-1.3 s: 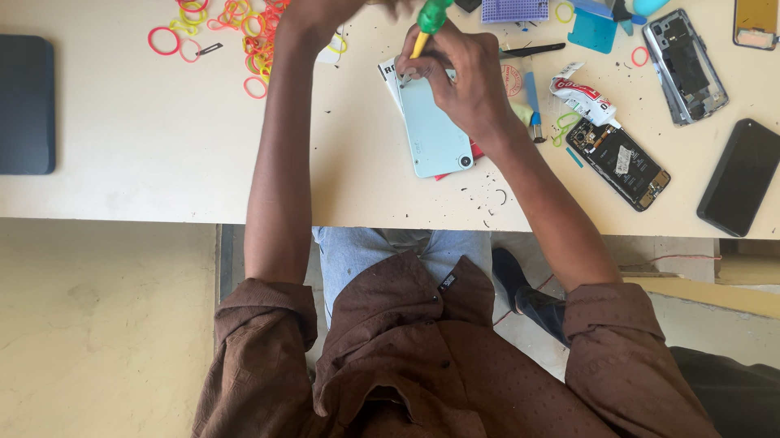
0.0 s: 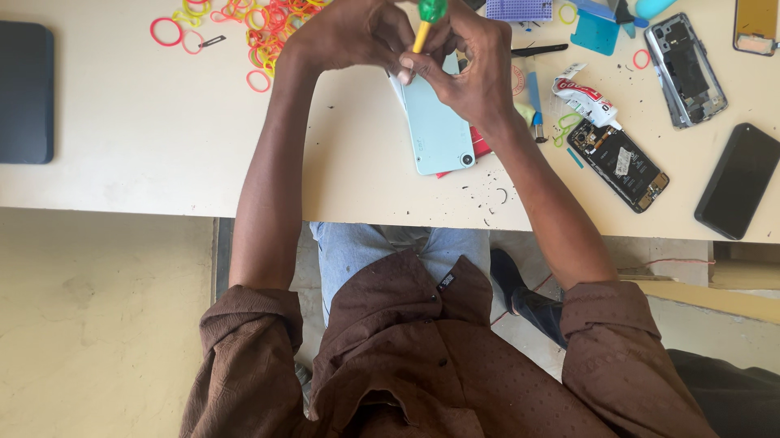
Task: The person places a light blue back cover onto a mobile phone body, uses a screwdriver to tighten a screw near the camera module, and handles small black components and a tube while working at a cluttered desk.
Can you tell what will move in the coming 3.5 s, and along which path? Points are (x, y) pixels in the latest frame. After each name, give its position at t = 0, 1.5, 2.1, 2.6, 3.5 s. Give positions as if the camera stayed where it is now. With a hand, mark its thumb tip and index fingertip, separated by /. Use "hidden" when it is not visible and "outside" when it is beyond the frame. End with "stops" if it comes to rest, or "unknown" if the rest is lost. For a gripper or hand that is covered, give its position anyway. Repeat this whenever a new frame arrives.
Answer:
green-handled screwdriver with yellow shaft: (424, 29) (439, 39) (420, 43) (422, 24) (446, 18)
left hand: (409, 75)/(419, 31) (409, 68)/(429, 26) (400, 77)/(403, 58) (404, 81)/(403, 63) (408, 76)/(428, 39)
right hand: (405, 53)/(421, 36) (416, 55)/(421, 40) (395, 66)/(408, 56) (395, 52)/(417, 39) (418, 42)/(433, 26)

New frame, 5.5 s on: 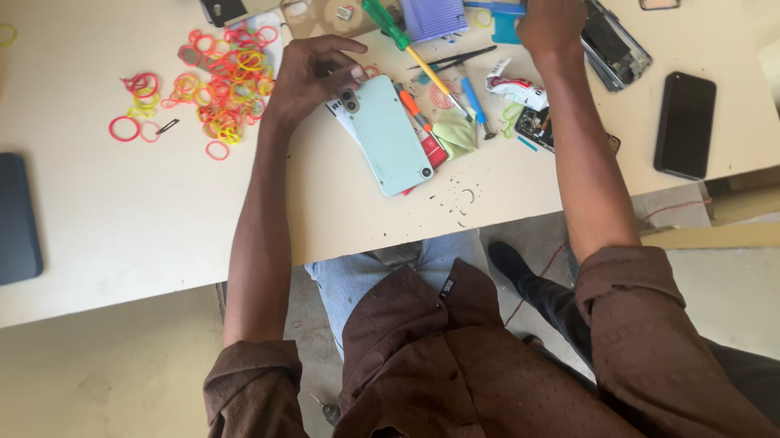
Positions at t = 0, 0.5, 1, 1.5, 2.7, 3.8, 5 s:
dark grey utility knife: hidden hidden (417, 62) (394, 73) (384, 98) hidden hidden
left hand: (360, 74)/(363, 51) (359, 73)/(361, 49) (352, 82)/(355, 50) (344, 96)/(358, 58) (347, 106)/(358, 68) (355, 60)/(349, 49) (331, 51)/(336, 24)
right hand: (526, 15)/(534, 5) (577, 4)/(587, 2) (387, 87)/(378, 76) (364, 101)/(359, 83) (359, 114)/(346, 100) (327, 67)/(300, 55) (345, 63)/(342, 58)

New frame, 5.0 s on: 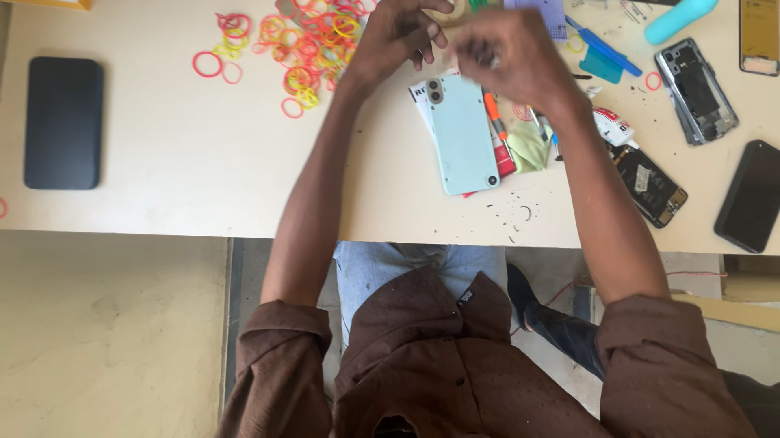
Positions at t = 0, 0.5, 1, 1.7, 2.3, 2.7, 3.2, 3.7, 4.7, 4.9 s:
left hand: (430, 41)/(444, 15) (442, 95)/(467, 48) (437, 95)/(457, 52) (430, 100)/(457, 54) stops
right hand: (452, 57)/(450, 51) (447, 82)/(444, 72) (444, 84)/(444, 77) (439, 89)/(432, 82) (437, 93)/(434, 82) (436, 92)/(430, 87) (439, 90)/(443, 81) (441, 92)/(448, 80) (433, 88)/(443, 87) (432, 90)/(441, 89)

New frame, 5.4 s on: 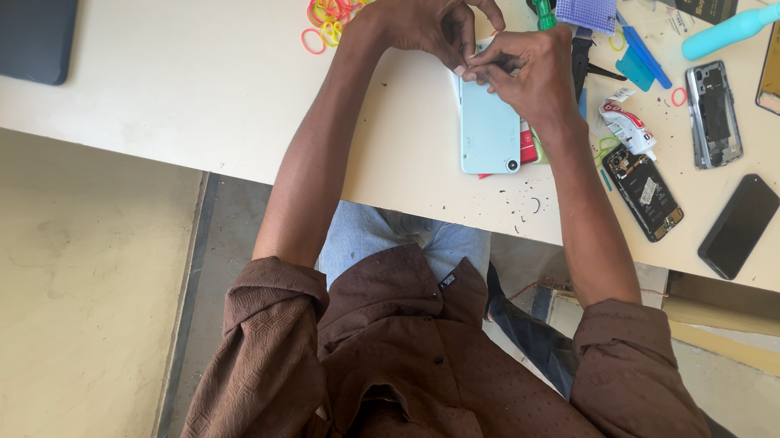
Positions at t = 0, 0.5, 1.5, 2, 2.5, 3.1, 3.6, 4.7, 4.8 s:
left hand: (463, 76)/(498, 30) (464, 75)/(500, 28) (463, 72)/(502, 25) (459, 72)/(500, 24) (460, 72)/outside (461, 72)/outside (456, 71)/(505, 3) stops
right hand: (473, 64)/(476, 59) (464, 68)/(478, 58) (492, 60)/(480, 59) (494, 59)/(478, 61) (469, 68)/(466, 61) (486, 53)/(487, 50) (475, 67)/(476, 41) (471, 69)/(471, 54) (470, 70)/(469, 57)

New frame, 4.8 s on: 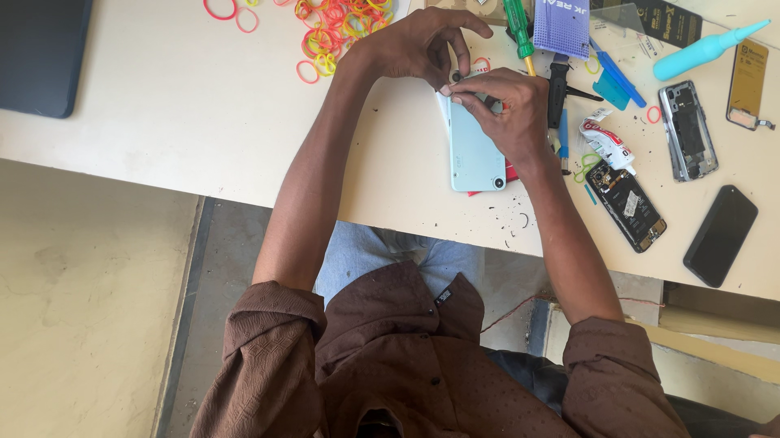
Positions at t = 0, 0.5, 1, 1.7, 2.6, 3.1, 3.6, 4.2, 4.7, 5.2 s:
left hand: (445, 95)/(485, 32) (444, 96)/(484, 32) (443, 97)/(484, 33) (445, 97)/(486, 38) (453, 62)/(455, 49) (456, 52)/(459, 41) (458, 80)/(473, 57) (453, 79)/(464, 59) stops
right hand: (455, 95)/(453, 83) (458, 94)/(457, 77) (458, 94)/(460, 85) (459, 84)/(466, 81) (508, 85)/(508, 76) (507, 100)/(505, 93) (492, 83)/(496, 75) (481, 80)/(483, 74) (508, 64)/(512, 60) (501, 96)/(500, 87)

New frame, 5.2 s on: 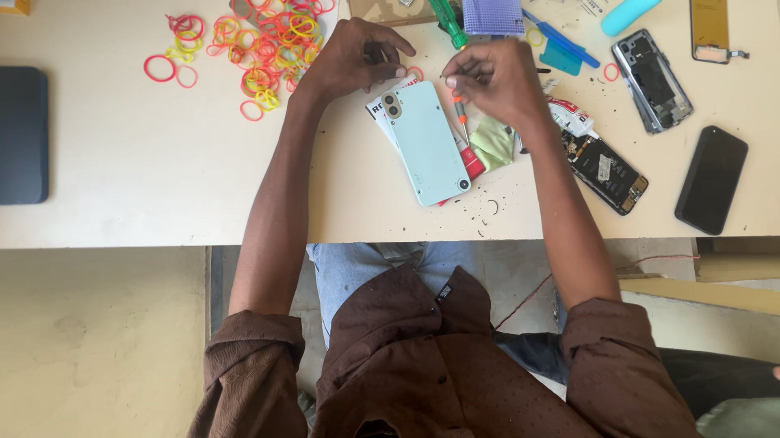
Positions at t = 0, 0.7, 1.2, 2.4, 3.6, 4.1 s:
small orange screwdriver: (459, 107) (459, 107) (459, 107) (447, 88) (480, 60) (475, 63)
left hand: (402, 76)/(407, 55) (413, 101)/(425, 87) (411, 100)/(424, 82) (421, 114)/(428, 101) (415, 99)/(429, 96) (415, 100)/(428, 96)
right hand: (453, 81)/(449, 73) (444, 107)/(439, 99) (447, 107)/(437, 98) (450, 96)/(456, 80) (460, 69)/(477, 42) (459, 71)/(476, 50)

